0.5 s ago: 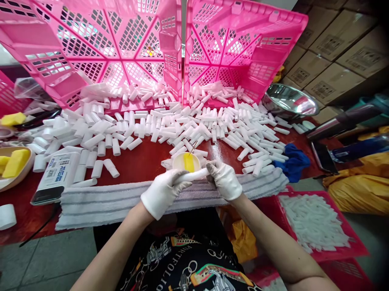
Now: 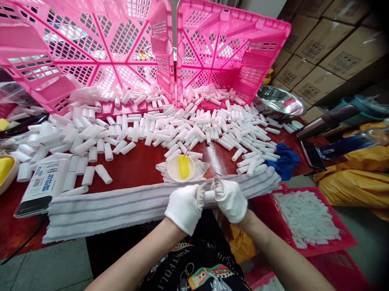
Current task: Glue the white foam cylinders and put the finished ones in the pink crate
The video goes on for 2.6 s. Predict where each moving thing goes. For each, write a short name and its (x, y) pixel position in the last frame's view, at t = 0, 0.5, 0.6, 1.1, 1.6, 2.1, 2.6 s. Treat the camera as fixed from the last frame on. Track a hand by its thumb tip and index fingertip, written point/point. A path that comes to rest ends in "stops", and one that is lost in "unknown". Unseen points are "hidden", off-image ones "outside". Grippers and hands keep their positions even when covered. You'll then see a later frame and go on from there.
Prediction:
slim white foam cylinder: hidden hidden (222, 145) (188, 161) (188, 167) (187, 171) (193, 179)
white foam cylinder: hidden hidden hidden (163, 167) (162, 169) (162, 172) (175, 182)
left hand: (201, 185)/(202, 190) (169, 141)/(171, 137) (166, 144)/(166, 141) (166, 166)/(166, 163) (167, 170)/(165, 164) (167, 172)/(162, 168) (179, 183)/(175, 177)
right hand: (212, 180)/(211, 193) (222, 143)/(224, 146) (220, 148)/(223, 149) (190, 160)/(190, 159) (192, 167)/(191, 164) (191, 173)/(190, 169) (198, 172)/(196, 173)

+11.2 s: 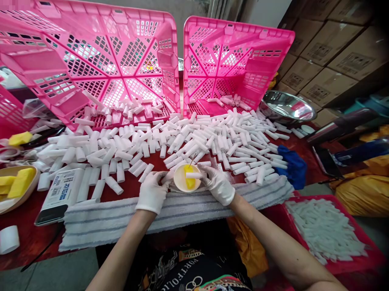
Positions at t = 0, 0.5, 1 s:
slim white foam cylinder: (194, 175) (194, 182) (192, 184)
left hand: (170, 179)/(168, 174) (175, 181)/(168, 176) (177, 183)/(171, 176)
right hand: (198, 177)/(195, 170) (197, 184)/(194, 179) (196, 185)/(195, 184)

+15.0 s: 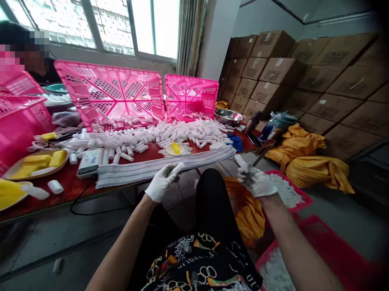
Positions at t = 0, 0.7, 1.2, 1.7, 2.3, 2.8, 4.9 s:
slim white foam cylinder: (241, 162) (192, 141) (187, 142) (178, 145) (178, 149) (177, 149) hidden
white foam cylinder: (176, 171) (143, 150) hidden hidden hidden hidden hidden
white foam cylinder: hidden hidden hidden (150, 156) (153, 153) (156, 150) hidden
left hand: (182, 171)/(181, 166) (145, 149)/(142, 149) (135, 134)/(129, 130) (145, 146)/(142, 141) (165, 152)/(162, 150) (159, 144)/(156, 146) (156, 148)/(153, 149)
right hand: (247, 166)/(244, 168) (196, 139)/(196, 144) (189, 138)/(188, 143) (180, 145)/(179, 144) (180, 149)/(178, 147) (180, 149)/(178, 148) (199, 141)/(201, 143)

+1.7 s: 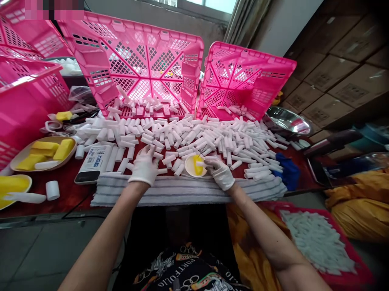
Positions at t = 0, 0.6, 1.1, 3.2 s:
white foam cylinder: (162, 171) (167, 166) (171, 162) hidden
left hand: (158, 157)/(156, 147) (182, 168)/(179, 162) (176, 161)/(172, 159) (171, 164)/(167, 162)
right hand: (205, 166)/(204, 161) (203, 169)/(202, 164) (203, 171)/(202, 167) (233, 160)/(235, 163)

